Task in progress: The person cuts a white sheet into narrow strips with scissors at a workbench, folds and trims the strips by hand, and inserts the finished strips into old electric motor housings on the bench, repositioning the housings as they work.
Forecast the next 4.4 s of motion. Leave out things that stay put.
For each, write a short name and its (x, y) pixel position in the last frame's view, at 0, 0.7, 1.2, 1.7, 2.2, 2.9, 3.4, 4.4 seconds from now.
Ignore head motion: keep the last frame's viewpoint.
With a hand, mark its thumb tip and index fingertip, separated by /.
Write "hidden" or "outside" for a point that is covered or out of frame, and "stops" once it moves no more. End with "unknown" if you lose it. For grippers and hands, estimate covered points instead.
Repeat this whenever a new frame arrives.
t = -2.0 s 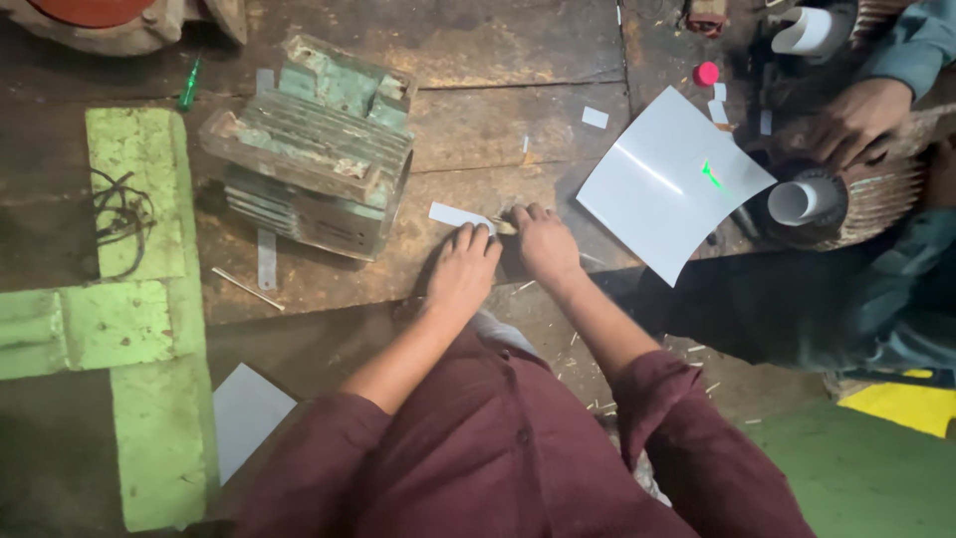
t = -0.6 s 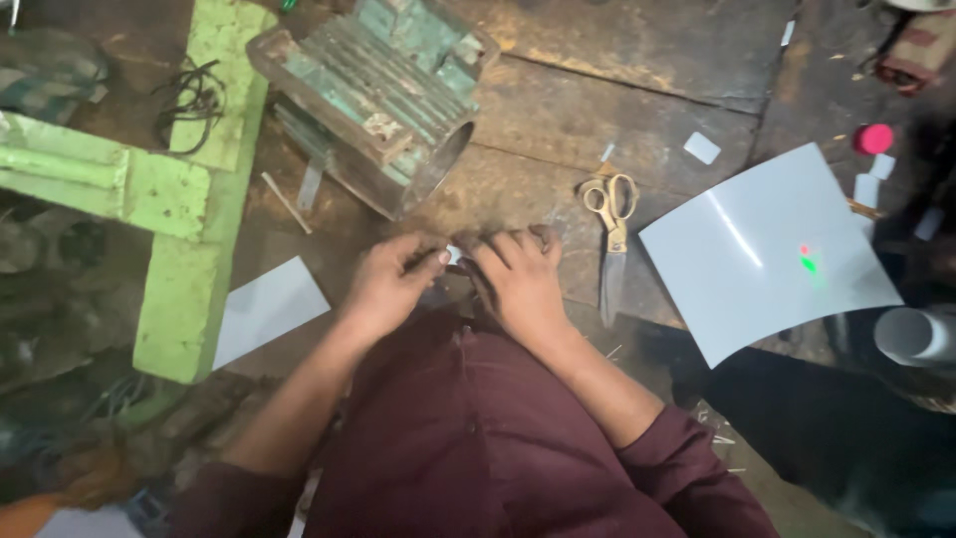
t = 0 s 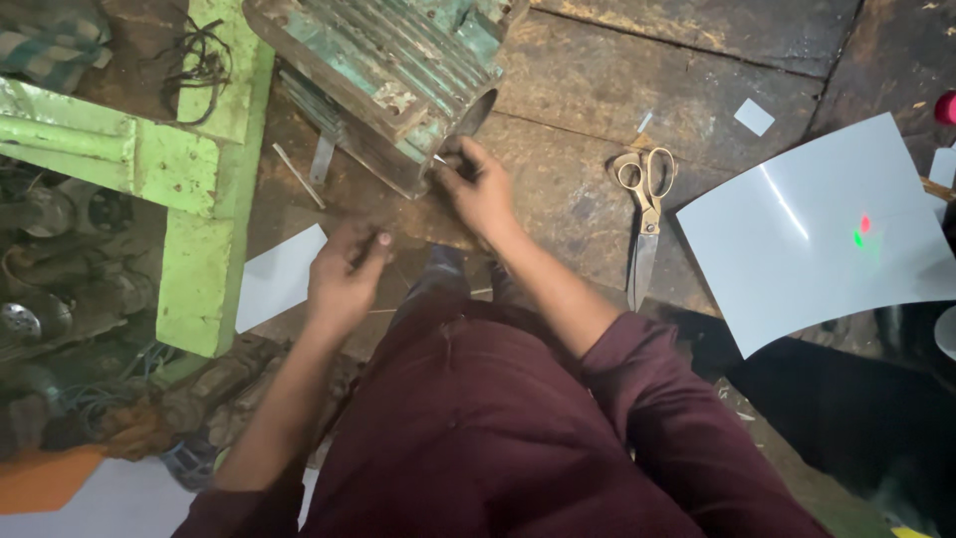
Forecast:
green finned motor housing: (388, 75) (388, 75) (379, 76) (377, 75) (376, 80) (377, 76) (389, 57) (434, 61)
left hand: (385, 239)/(380, 224) (361, 247)/(358, 235) (271, 51)/(274, 43) (267, 39)/(263, 21) (266, 39)/(253, 7) (265, 25)/outside (306, 61)/(263, 3) (352, 30)/(359, 18)
right hand: (436, 171)/(440, 149) (442, 170)/(447, 143) (443, 175)/(446, 165) (435, 171)/(445, 156) (435, 159)/(446, 128) (423, 152)/(442, 127) (433, 222)/(435, 178) (429, 194)/(453, 185)

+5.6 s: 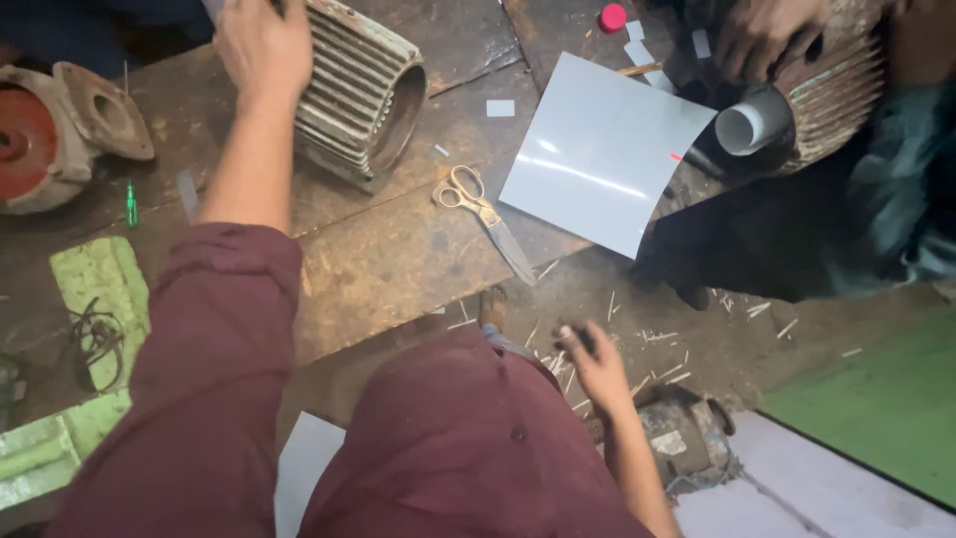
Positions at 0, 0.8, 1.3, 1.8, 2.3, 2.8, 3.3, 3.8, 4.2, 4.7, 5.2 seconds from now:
green finned motor housing: (347, 93) (326, 87) stops
large white sheet: (600, 152) (439, 235) (475, 176) (428, 225) (469, 255) (410, 224) (396, 241) (404, 216) (459, 209) (437, 151) (431, 134)
left hand: outside (388, 261)/(402, 230) (437, 280)/(444, 243) (442, 245)/(456, 225) (440, 237)/(423, 198) (409, 257)/(385, 207) (351, 241)/(363, 203) (392, 211)/(399, 189) (434, 264)/(438, 225) (320, 306)/(324, 294) (295, 332)/(296, 321)
right hand: (567, 328)/(567, 320) (527, 288)/(523, 249) (534, 251)/(551, 199) (499, 321)/(492, 256) (485, 304)/(486, 253) (446, 306)/(444, 227) (403, 326)/(412, 266) (423, 314)/(450, 257) (448, 278)/(469, 233) (446, 191)/(466, 131) (480, 122)/(455, 124)

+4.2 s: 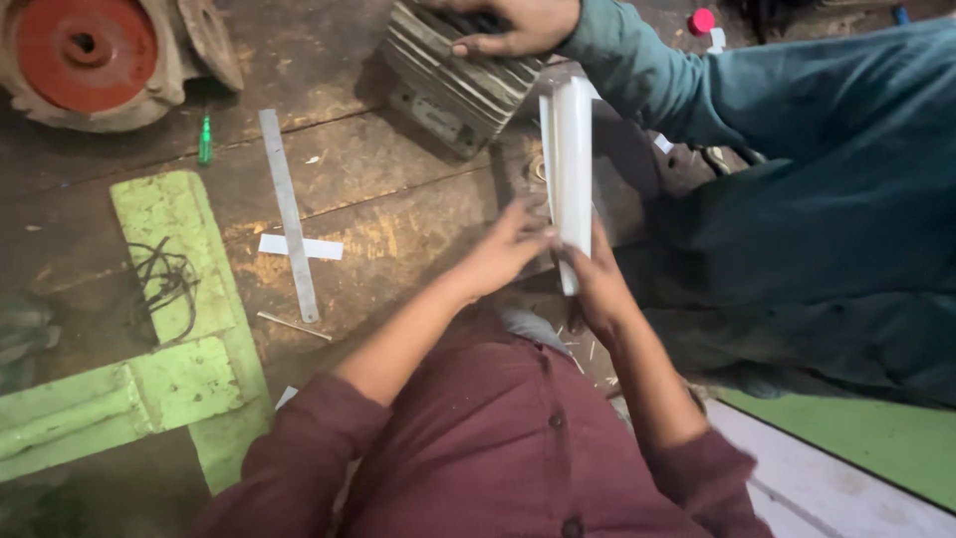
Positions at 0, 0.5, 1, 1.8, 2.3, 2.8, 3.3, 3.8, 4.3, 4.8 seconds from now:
large white sheet: (569, 182) (550, 120) (562, 99) (568, 80) stops
left hand: (549, 232)/(545, 196) (401, 268)/(401, 257) (377, 293)/(375, 282) (433, 260)/(429, 249) (438, 266)/(434, 253) (429, 223)/(424, 212) (421, 194)/(418, 189) (534, 213)/(522, 190) (557, 221)/(549, 184) (463, 221)/(454, 211)
right hand: (558, 248)/(569, 207) (546, 164)/(572, 108) (609, 99)/(561, 99) (624, 174)/(642, 160) (657, 109)/(672, 103) (696, 125)/(708, 113) (663, 130)/(702, 88) (662, 152)/(696, 108) (709, 112)/(654, 108) (678, 170)/(615, 181)

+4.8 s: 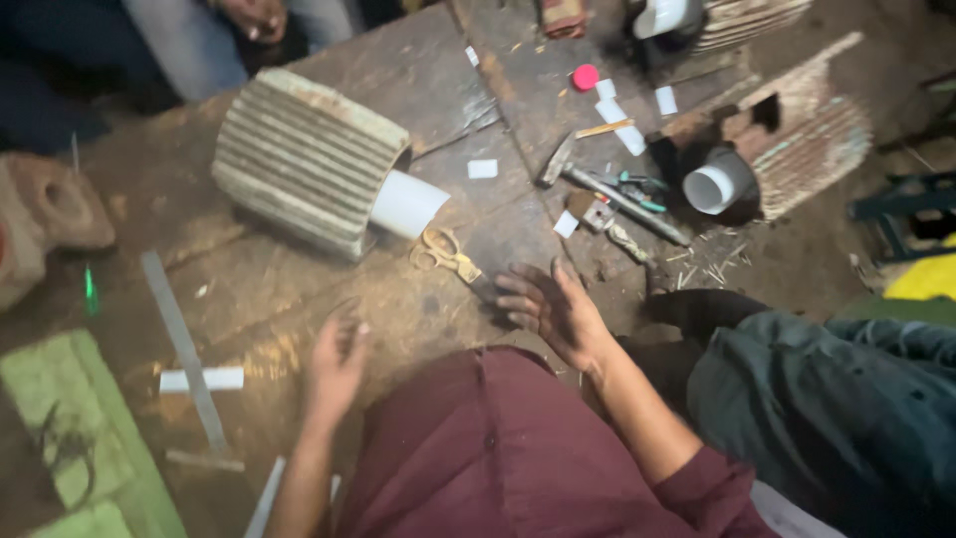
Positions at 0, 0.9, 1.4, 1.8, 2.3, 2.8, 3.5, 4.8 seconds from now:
green finned motor housing: (309, 161) (309, 161) (309, 161) (309, 161) (306, 159) (310, 161) (330, 174) (438, 61)
right hand: (556, 257)/(507, 265) (511, 350)/(518, 342) (555, 241)/(561, 222) (417, 156)/(420, 125) (508, 306)/(527, 273) (478, 307)/(469, 274) (469, 309)/(464, 277) (551, 265)/(559, 244)

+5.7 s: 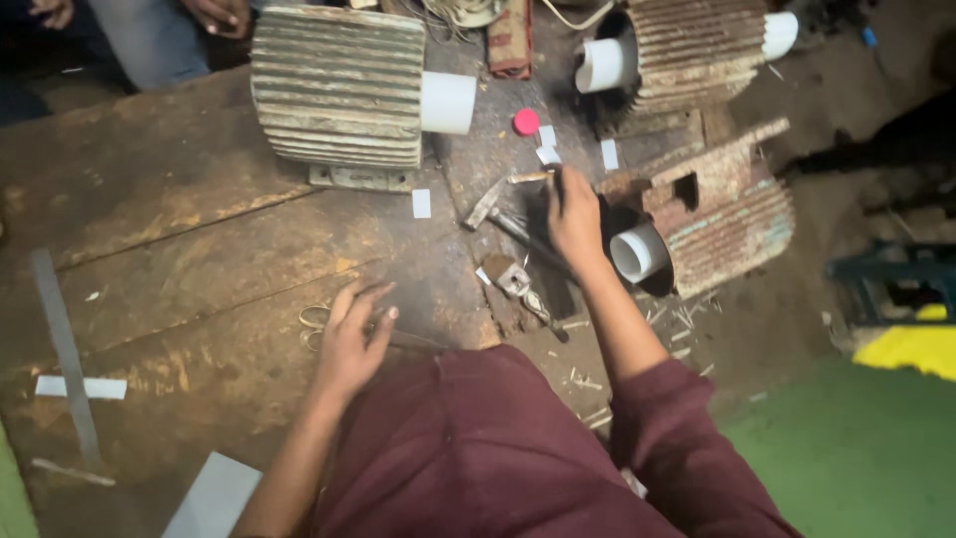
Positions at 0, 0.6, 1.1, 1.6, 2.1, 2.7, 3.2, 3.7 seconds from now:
brass-handled scissors: (366, 332) (366, 332) (366, 332) (366, 332) (359, 338) (157, 390) (156, 394) (142, 398)
red bottle cap: (526, 123) (472, 31) outside outside outside hidden hidden hidden
left hand: (393, 312)/(388, 285) (307, 386)/(302, 372) (303, 382)/(292, 370) (331, 367)/(318, 346) (347, 355)/(334, 332) (170, 398)/(127, 409) (167, 400)/(121, 410) (215, 388)/(183, 381)
right hand: (547, 188)/(553, 168) (469, 55)/(480, 16) outside outside (508, 229)/(517, 196) (509, 267)/(531, 221) (521, 293)/(543, 260) (518, 282)/(542, 247)

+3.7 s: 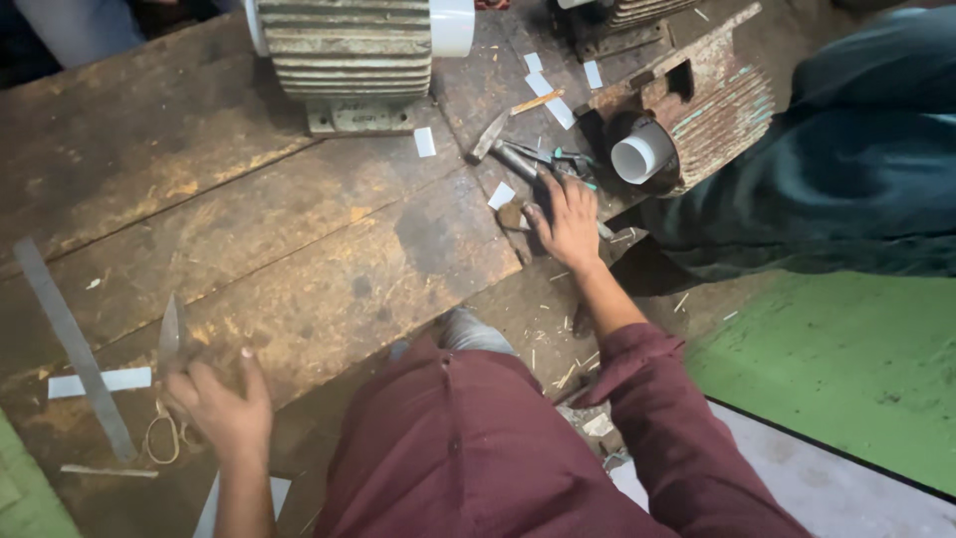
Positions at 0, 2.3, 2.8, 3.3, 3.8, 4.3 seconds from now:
rusty brown finned motor housing: (642, 18) (642, 18) (642, 18) (642, 18) (642, 18) outside
rusty padlock with key: (518, 218) (562, 182) (550, 187) (553, 192) stops
right hand: (528, 208)/(547, 170) (574, 218)/(572, 183) (545, 198)/(554, 166) (499, 166)/(512, 130) (664, 86)/(686, 58) (666, 80)/(705, 42)

